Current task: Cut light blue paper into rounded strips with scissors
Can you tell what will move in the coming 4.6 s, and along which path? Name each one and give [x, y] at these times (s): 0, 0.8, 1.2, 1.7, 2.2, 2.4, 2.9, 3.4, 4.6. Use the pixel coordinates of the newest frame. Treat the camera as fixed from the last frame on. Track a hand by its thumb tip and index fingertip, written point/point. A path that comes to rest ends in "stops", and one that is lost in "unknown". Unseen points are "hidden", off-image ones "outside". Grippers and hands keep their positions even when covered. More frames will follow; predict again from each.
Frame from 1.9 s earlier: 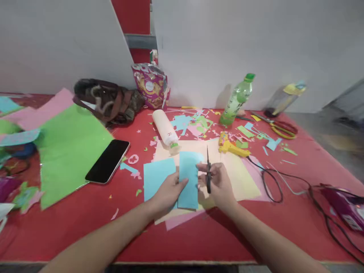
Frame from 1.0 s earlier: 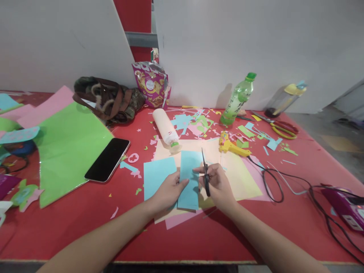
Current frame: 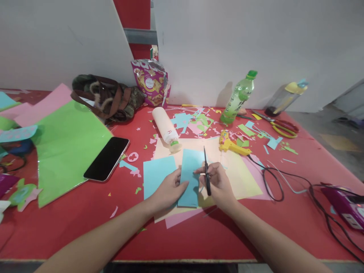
light blue paper piece: [191, 177] [189, 179] [180, 159] [182, 127] [184, 133] stops
left hand: [192, 180]/[193, 174] [183, 185]/[194, 180] [177, 169]/[183, 161] [184, 142]/[185, 130] [187, 149]/[186, 133] stops

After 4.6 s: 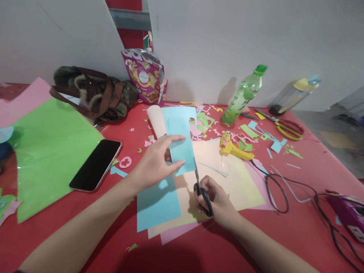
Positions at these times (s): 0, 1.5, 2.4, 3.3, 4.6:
light blue paper piece: [180, 140] [185, 149] [188, 150] [187, 150] [189, 152]
left hand: [182, 160]/[184, 139] [185, 168]/[189, 147] [187, 169]/[191, 148] [186, 169]/[190, 148] [189, 172]/[192, 151]
right hand: [198, 195]/[205, 192] [207, 192]/[205, 191] [205, 192]/[206, 191] [203, 193]/[207, 192] [210, 192]/[207, 188]

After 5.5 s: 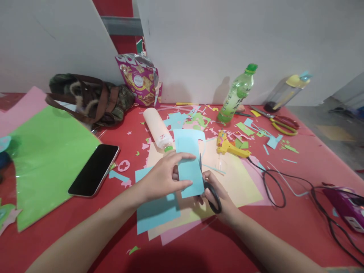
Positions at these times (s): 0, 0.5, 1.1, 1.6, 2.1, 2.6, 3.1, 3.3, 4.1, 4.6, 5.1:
light blue paper piece: [189, 162] [189, 162] [189, 161] [191, 163] [190, 163] [190, 163] [192, 167] [192, 166] [192, 169] stops
left hand: [192, 181]/[194, 159] [193, 182]/[195, 157] [192, 182]/[195, 158] [193, 184]/[196, 160] [193, 184]/[196, 160] [193, 183]/[195, 159] [193, 187]/[197, 164] [193, 186]/[197, 164] [193, 188]/[198, 165] [193, 190]/[198, 166] [194, 191]/[196, 160]

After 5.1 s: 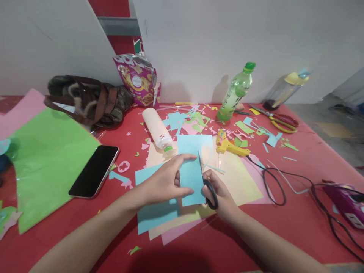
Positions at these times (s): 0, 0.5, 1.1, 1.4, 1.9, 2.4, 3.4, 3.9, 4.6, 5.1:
light blue paper piece: [191, 169] [193, 171] [193, 171] [195, 175] [195, 175] [191, 177] [190, 181] [187, 183] [181, 187] [184, 189]
left hand: [194, 190]/[195, 159] [195, 193]/[198, 161] [195, 194]/[199, 161] [197, 197]/[201, 163] [197, 198]/[201, 164] [191, 201]/[197, 161] [189, 206]/[199, 164] [185, 208]/[196, 165] [178, 212]/[194, 164] [181, 213]/[197, 166]

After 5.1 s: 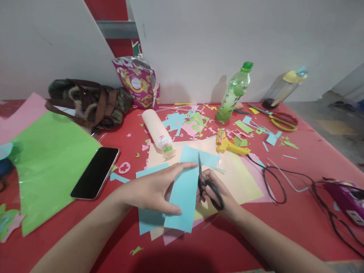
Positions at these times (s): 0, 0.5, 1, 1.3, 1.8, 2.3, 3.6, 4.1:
black-handled scissors: [204, 183] [204, 183] [202, 186] [201, 187] [200, 188] [201, 188] [204, 188] [208, 176]
light blue paper piece: [184, 189] [183, 189] [174, 194] [170, 195] [166, 197] [165, 200] [166, 209] [173, 222]
left hand: [181, 213]/[197, 166] [180, 213]/[196, 166] [167, 213]/[191, 168] [161, 215]/[188, 169] [155, 220]/[186, 172] [151, 226]/[187, 176] [152, 242]/[196, 187] [163, 255]/[203, 202]
right hand: [206, 186]/[206, 183] [206, 187]/[207, 184] [206, 191]/[206, 187] [206, 193]/[209, 190] [203, 196]/[206, 193] [204, 195]/[207, 194] [207, 192]/[209, 186] [203, 188]/[210, 176]

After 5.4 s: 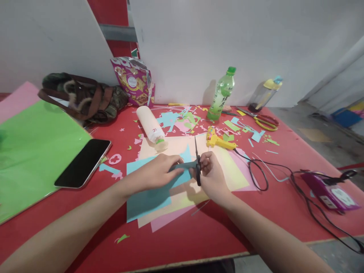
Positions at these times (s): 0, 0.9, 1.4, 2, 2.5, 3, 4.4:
black-handled scissors: [198, 165] [187, 174] [188, 173] [188, 173] [188, 173] [188, 173] [185, 176]
light blue paper piece: [177, 168] [157, 160] [161, 164] [162, 164] [162, 163] [163, 163] [153, 167]
left hand: [185, 170]/[183, 171] [168, 147]/[163, 156] [173, 152]/[161, 162] [173, 153]/[160, 163] [175, 153]/[164, 164] [174, 152]/[166, 164] [168, 155]/[155, 163]
right hand: [191, 171]/[202, 162] [191, 179]/[190, 175] [193, 179]/[191, 174] [192, 181]/[192, 175] [191, 179]/[191, 175] [189, 178]/[192, 176] [184, 183]/[191, 178]

